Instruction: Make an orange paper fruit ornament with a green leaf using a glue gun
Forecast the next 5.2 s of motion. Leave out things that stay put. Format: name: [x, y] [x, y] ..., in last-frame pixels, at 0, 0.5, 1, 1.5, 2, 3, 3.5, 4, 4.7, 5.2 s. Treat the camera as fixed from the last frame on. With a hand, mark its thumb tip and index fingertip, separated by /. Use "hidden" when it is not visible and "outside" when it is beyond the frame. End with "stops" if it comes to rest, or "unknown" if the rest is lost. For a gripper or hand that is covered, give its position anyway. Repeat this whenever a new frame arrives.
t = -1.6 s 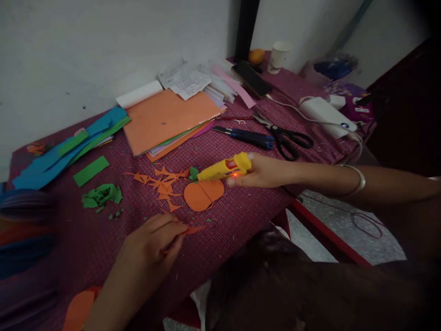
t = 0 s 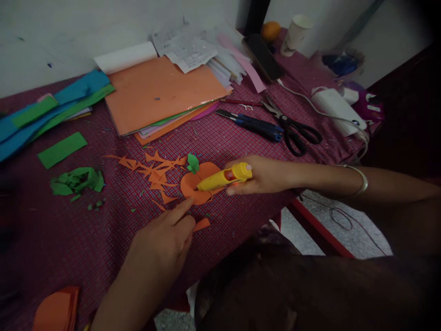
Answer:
yellow hot glue gun: [227, 177] [220, 168] [231, 170] [218, 179] [233, 187] [246, 149] [230, 174] [235, 151] stops
small stack of orange paper cutouts: [201, 224] [201, 225] [201, 226] [201, 225] [200, 224] [174, 229] [155, 233] [168, 240] [164, 223] [171, 223]
rounded orange paper cutout: hidden hidden hidden hidden hidden [180, 215] [215, 213] [195, 200] [191, 191] [194, 189]
left hand: [194, 227]/[191, 232] [192, 227]/[193, 230] [193, 227]/[195, 229] [195, 228]/[195, 228] [194, 226]/[196, 227] [165, 220]/[168, 208] [177, 216]/[182, 207] [187, 203]/[176, 205] [185, 193]/[171, 189] [186, 193]/[177, 188]
right hand: [226, 194]/[227, 188] [219, 184]/[219, 178] [229, 186]/[232, 180] [218, 195]/[221, 188] [233, 205]/[235, 198] [250, 157]/[240, 172] [237, 193]/[215, 189] [230, 162]/[217, 166] [231, 157]/[218, 158] [231, 158]/[218, 160]

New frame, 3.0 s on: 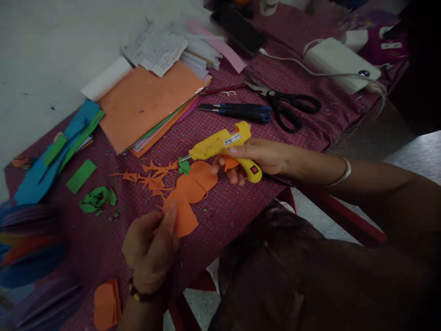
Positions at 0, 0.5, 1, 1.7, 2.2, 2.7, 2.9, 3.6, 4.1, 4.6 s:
yellow hot glue gun: [222, 144] [207, 173] [211, 149] [217, 145] [216, 148] stops
small stack of orange paper cutouts: [173, 229] [154, 235] [170, 239] [163, 225] [172, 223] [173, 224] [174, 222] [175, 222] stops
rounded orange paper cutout: [181, 214] [200, 212] [189, 200] [185, 192] [189, 189] stops
left hand: [169, 221]/[169, 210] [173, 217]/[174, 209] [181, 204]/[174, 207] [179, 196]/[166, 194] [182, 195]/[173, 192] [181, 196]/[171, 196] [182, 194]/[173, 193] stops
right hand: [225, 152]/[222, 167] [211, 191]/[200, 189] [206, 162]/[198, 167] [213, 153]/[202, 157] [213, 155]/[202, 159] [213, 156]/[204, 159] [212, 155]/[204, 161] [213, 157]/[206, 163] [212, 158]/[205, 162] [213, 161]/[207, 165]

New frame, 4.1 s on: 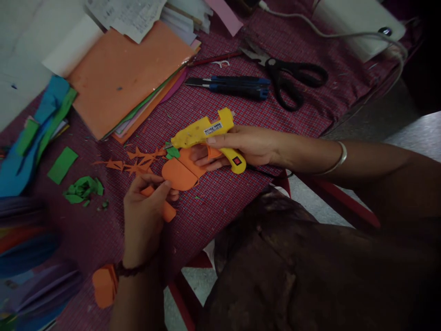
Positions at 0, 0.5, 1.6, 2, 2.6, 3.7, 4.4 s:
yellow hot glue gun: [205, 131] [205, 132] [208, 147] [208, 147] [208, 148] [218, 144] [173, 200]
small stack of orange paper cutouts: [167, 211] [168, 211] [168, 211] [168, 211] [166, 217] [176, 215] [154, 225]
left hand: [173, 181]/[165, 181] [173, 180]/[165, 181] [173, 181]/[164, 181] [173, 180]/[164, 181] [169, 189]/[165, 186] [182, 185]/[180, 174] [88, 213]/[140, 196]
right hand: [200, 142]/[193, 147] [202, 145]/[196, 151] [203, 165]/[206, 166] [203, 167]/[207, 167] [203, 166]/[206, 168] [217, 164]/[221, 166] [157, 253]/[169, 210]

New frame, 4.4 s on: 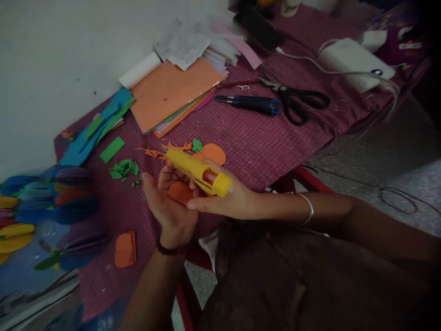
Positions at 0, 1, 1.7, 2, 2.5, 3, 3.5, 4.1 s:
yellow hot glue gun: [200, 172] [215, 181] [238, 148] [226, 162] [229, 162] [235, 155] [227, 170] [247, 145]
small stack of orange paper cutouts: [181, 192] [200, 189] [178, 195] [187, 186] [203, 182] [208, 185] [209, 187] [193, 193]
left hand: [142, 172]/[176, 168] [175, 179]/[195, 169] [184, 198]/[176, 191] [192, 192]/[182, 182] [208, 189]/[205, 180] [212, 190]/[209, 179] [203, 191]/[209, 182] [190, 199]/[183, 196]
right hand: [185, 205]/[195, 180] [208, 204]/[213, 186] [223, 171]/[226, 163] [215, 186]/[215, 179] [216, 184]/[216, 176] [222, 177]/[221, 170] [221, 188]/[219, 178] [230, 167]/[232, 158]

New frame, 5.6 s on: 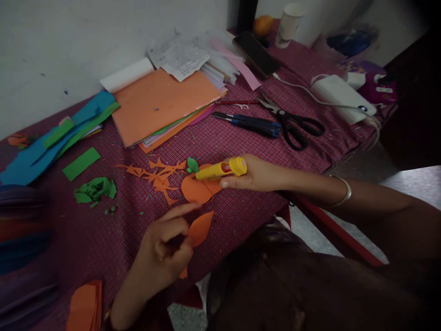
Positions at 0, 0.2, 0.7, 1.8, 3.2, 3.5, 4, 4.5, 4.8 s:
yellow hot glue gun: [223, 169] [225, 172] [232, 186] [247, 161] [257, 148] [258, 150] [260, 150] stops
small stack of orange paper cutouts: [183, 271] [189, 262] [190, 261] [164, 254] [177, 228] stops
rounded orange paper cutout: [200, 229] [202, 226] [202, 225] [179, 203] [204, 185] stops
left hand: [191, 236]/[186, 253] [191, 231]/[188, 246] [192, 231]/[191, 244] [176, 215]/[171, 227] [196, 201]/[184, 210] [196, 199]/[185, 210] [197, 199]/[187, 208] stops
right hand: [218, 186]/[219, 183] [219, 191]/[226, 186] [227, 205]/[230, 200] [245, 171]/[244, 181] [258, 147]/[251, 169] [263, 147]/[251, 170] [264, 148]/[254, 171] stops

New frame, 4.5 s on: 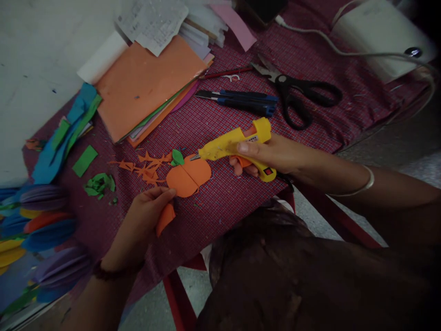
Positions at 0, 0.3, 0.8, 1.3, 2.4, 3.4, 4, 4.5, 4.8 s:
yellow hot glue gun: [236, 143] [237, 144] [237, 144] [237, 144] [204, 152] [195, 203] [198, 194] [196, 192] [198, 184]
small stack of orange paper cutouts: [165, 218] [165, 217] [165, 218] [166, 217] [168, 216] [183, 221] [186, 228] [190, 215] [197, 221]
left hand: [181, 192]/[175, 200] [181, 191]/[175, 200] [180, 191]/[175, 201] [180, 190]/[175, 200] [179, 189]/[176, 197] [158, 195]/[175, 206] [149, 202]/[171, 221] [155, 195]/[180, 189] [181, 214]/[185, 198]
right hand: [233, 144]/[234, 164] [232, 145]/[234, 165] [232, 145]/[236, 166] [232, 148]/[235, 166] [200, 167]/[206, 174] [186, 241]/[183, 208] [186, 221]/[191, 214] [185, 220]/[183, 200] [189, 212]/[194, 196]

